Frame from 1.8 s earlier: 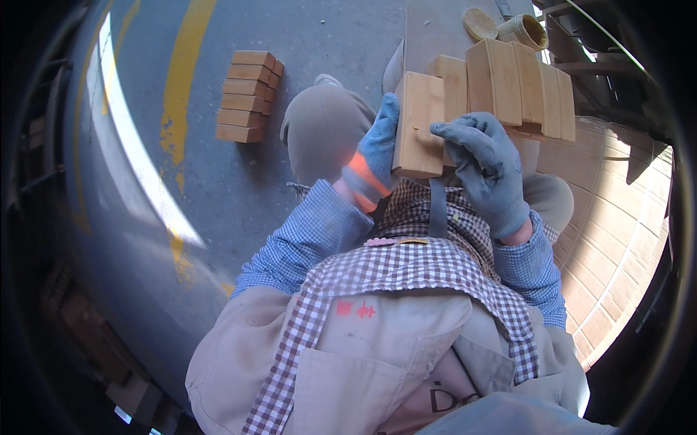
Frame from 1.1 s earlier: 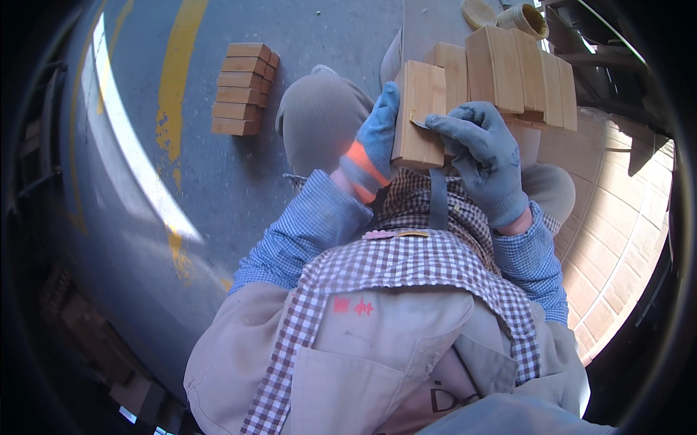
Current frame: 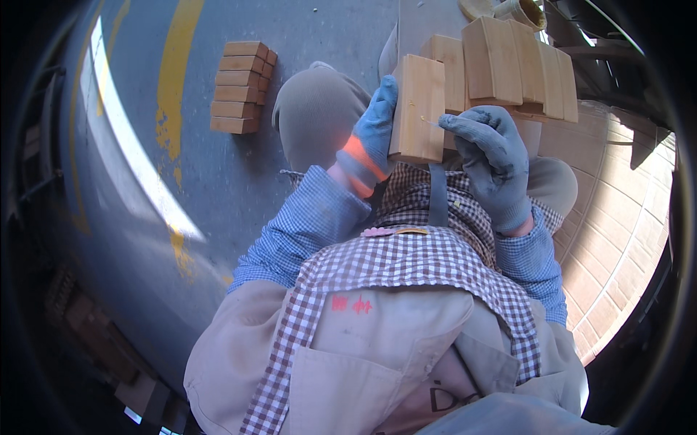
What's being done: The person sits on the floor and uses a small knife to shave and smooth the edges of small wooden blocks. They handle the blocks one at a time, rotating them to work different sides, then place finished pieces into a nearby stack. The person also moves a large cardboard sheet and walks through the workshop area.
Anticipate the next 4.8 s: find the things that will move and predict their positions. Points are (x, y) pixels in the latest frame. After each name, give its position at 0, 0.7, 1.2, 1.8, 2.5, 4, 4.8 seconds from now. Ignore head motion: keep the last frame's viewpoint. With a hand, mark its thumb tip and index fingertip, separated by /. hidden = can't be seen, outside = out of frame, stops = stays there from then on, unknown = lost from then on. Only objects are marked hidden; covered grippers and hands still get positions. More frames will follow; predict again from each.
small putty knife: (435, 124) (421, 124) (415, 157) (415, 139) (454, 113) (467, 147) (469, 145)
wooden block: (418, 109) (419, 112) (419, 111) (418, 116) (415, 115) (424, 119) (427, 121)
left hand: (382, 81)/(423, 88) (387, 82)/(423, 87) (386, 85)/(423, 89) (384, 84)/(427, 88) (389, 105)/(426, 104) (441, 172)/(416, 90) (441, 172)/(419, 94)
right hand: (461, 149)/(448, 122) (453, 143)/(433, 122) (445, 169)/(425, 152) (446, 144)/(429, 129) (468, 127)/(453, 110) (481, 146)/(457, 133) (480, 144)/(459, 133)

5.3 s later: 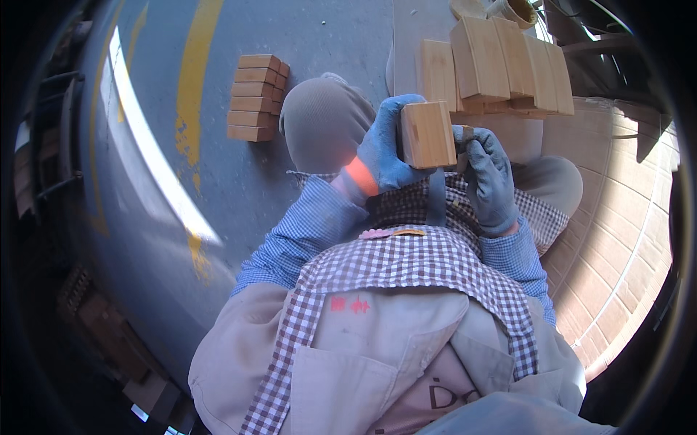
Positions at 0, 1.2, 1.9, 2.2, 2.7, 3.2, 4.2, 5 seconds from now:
small putty knife: (465, 141) hidden (520, 171) (497, 142) (480, 152) (453, 154) (436, 133) (411, 136)
wooden block: (428, 135) (348, 41) (358, 28) stops
wooden block: (479, 60) (479, 60) (479, 60) (482, 61) (456, 94) (410, 114) (403, 126) (409, 127)
left hand: (437, 174)/(419, 105) (355, 37)/(331, 41) outside (461, 32)/(455, 21) (423, 55)/(428, 44) (371, 80)/(384, 71) (373, 103)/(403, 101) (383, 101)/(408, 102)
right hand: (473, 144)/(455, 133) (501, 182)/(492, 182) (525, 170)/(513, 168) (510, 144)/(497, 137) (489, 151)/(476, 137) (462, 154)/(444, 136) (449, 151)/(443, 131) (436, 152)/(420, 130)

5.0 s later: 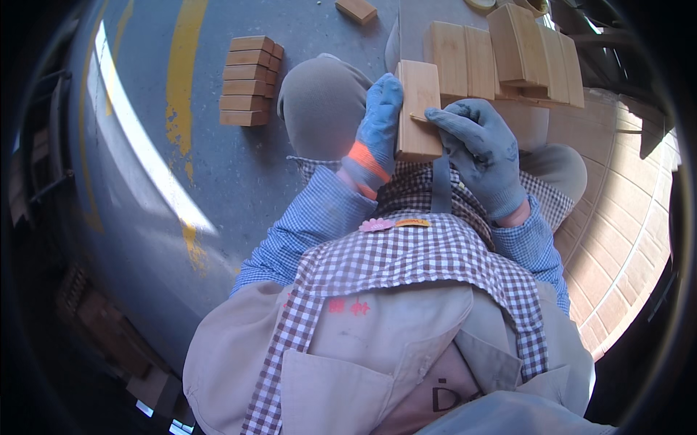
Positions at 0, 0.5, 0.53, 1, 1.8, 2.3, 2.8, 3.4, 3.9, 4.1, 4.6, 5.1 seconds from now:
small putty knife: (423, 120) (434, 110) (436, 108) (438, 107) (453, 104) (454, 74) (435, 70) (430, 78) (432, 72) (429, 78) (435, 82) (424, 91)
right hand: (448, 137)/(433, 114) (451, 127)/(442, 107) (453, 125)/(446, 106) (456, 125)/(449, 103) (458, 112)/(447, 106) (467, 95)/(461, 75) (452, 87)/(443, 66) (453, 101)/(437, 75) (453, 93)/(439, 67) (449, 101)/(435, 76) (453, 108)/(440, 81) (452, 109)/(434, 85)

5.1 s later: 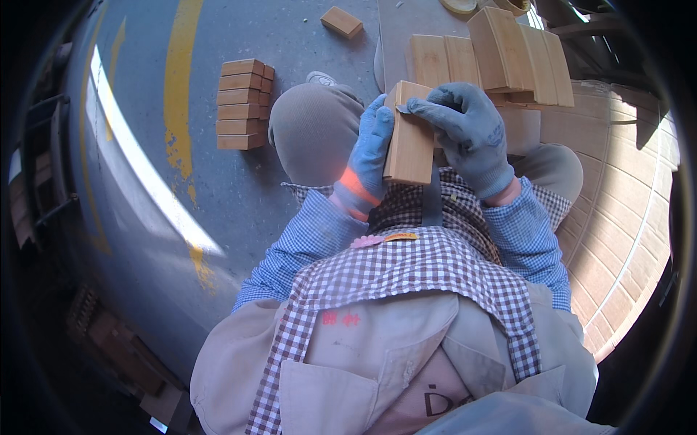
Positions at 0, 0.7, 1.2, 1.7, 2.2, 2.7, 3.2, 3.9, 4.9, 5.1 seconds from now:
small putty knife: (406, 110) (410, 109) (411, 114) (417, 80) (420, 89) (414, 126) (452, 69) (461, 135) (470, 135) (475, 148)
wooden block: (409, 133) (410, 132) (409, 133) (411, 133) (412, 136) (411, 137) (413, 149) (410, 143) (420, 136) (423, 150)
left hand: (379, 111)/(400, 101) (378, 110)/(402, 100) (378, 110)/(400, 98) (381, 111)/(403, 96) (384, 112)/(404, 96) (382, 113)/(397, 96) (406, 133)/(385, 104) (423, 180)/(405, 117) (386, 126)/(409, 114) (388, 130)/(413, 118)
right hand: (436, 124)/(415, 104) (438, 124)/(416, 105) (441, 123)/(420, 105) (435, 94)/(426, 76) (441, 105)/(429, 84) (441, 131)/(432, 109) (420, 90)/(443, 55) (450, 142)/(433, 130) (457, 148)/(441, 130) (461, 155)/(444, 137)

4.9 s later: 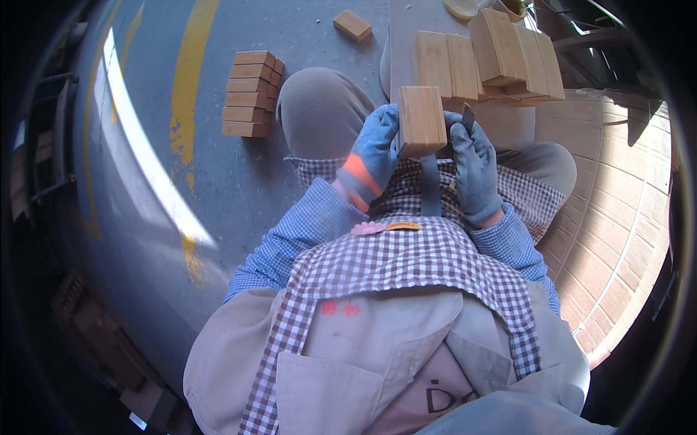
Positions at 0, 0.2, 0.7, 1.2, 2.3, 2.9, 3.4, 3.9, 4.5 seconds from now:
small putty knife: (467, 120) (472, 130) (464, 135) (460, 134) (456, 132) (463, 133) (462, 134) (463, 129) (438, 120)
wooden block: (421, 121) (423, 132) (414, 123) (411, 121) (409, 122) (419, 130) (417, 129) (404, 100) (381, 54)
left hand: (390, 109)/(411, 103) (392, 112)/(415, 106) (387, 108)/(408, 98) (390, 112)/(407, 99) (404, 120)/(409, 99) (426, 167)/(403, 101) (429, 167)/(403, 103) (424, 138)/(395, 76) (384, 49)/(385, 53)
right hand: (456, 129)/(441, 115) (459, 136)/(444, 120) (452, 142)/(437, 129) (449, 141)/(435, 127) (446, 140)/(432, 129) (453, 140)/(438, 130) (453, 141)/(437, 131) (456, 135)/(439, 126) (438, 123)/(417, 119)

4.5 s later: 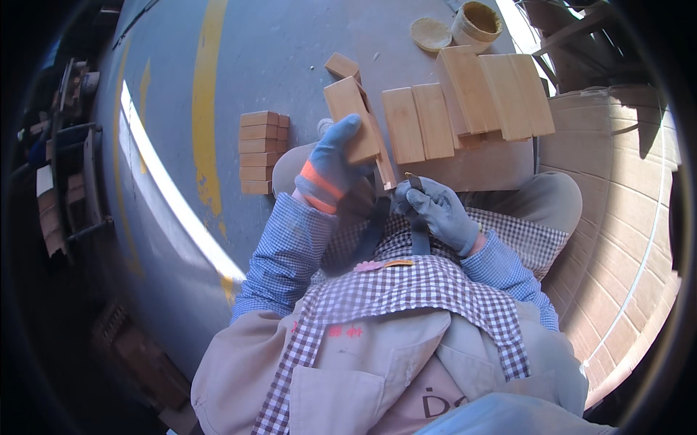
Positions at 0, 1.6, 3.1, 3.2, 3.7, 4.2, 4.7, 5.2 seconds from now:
small putty knife: (416, 185) (471, 192) (447, 201) (447, 200) (456, 187) (453, 184) (446, 179) (440, 185)
wooden block: (355, 122) (341, 62) stops
wooden block: (403, 125) (403, 125) (396, 186) (396, 186) (408, 193) (406, 183) (407, 190) (399, 199)
left hand: (352, 121)/(361, 116) (343, 50)/(342, 45) (382, 173)/(410, 169) (382, 173)/(412, 171) (424, 224)/(400, 160) (420, 204)/(397, 151) (413, 195)/(404, 156) (390, 201)/(387, 176)
right hand: (413, 191)/(397, 185) (460, 196)/(451, 196) (441, 207)/(426, 197) (440, 207)/(425, 198) (451, 196)/(434, 189) (446, 193)/(431, 183) (443, 187)/(430, 175) (434, 194)/(421, 187)

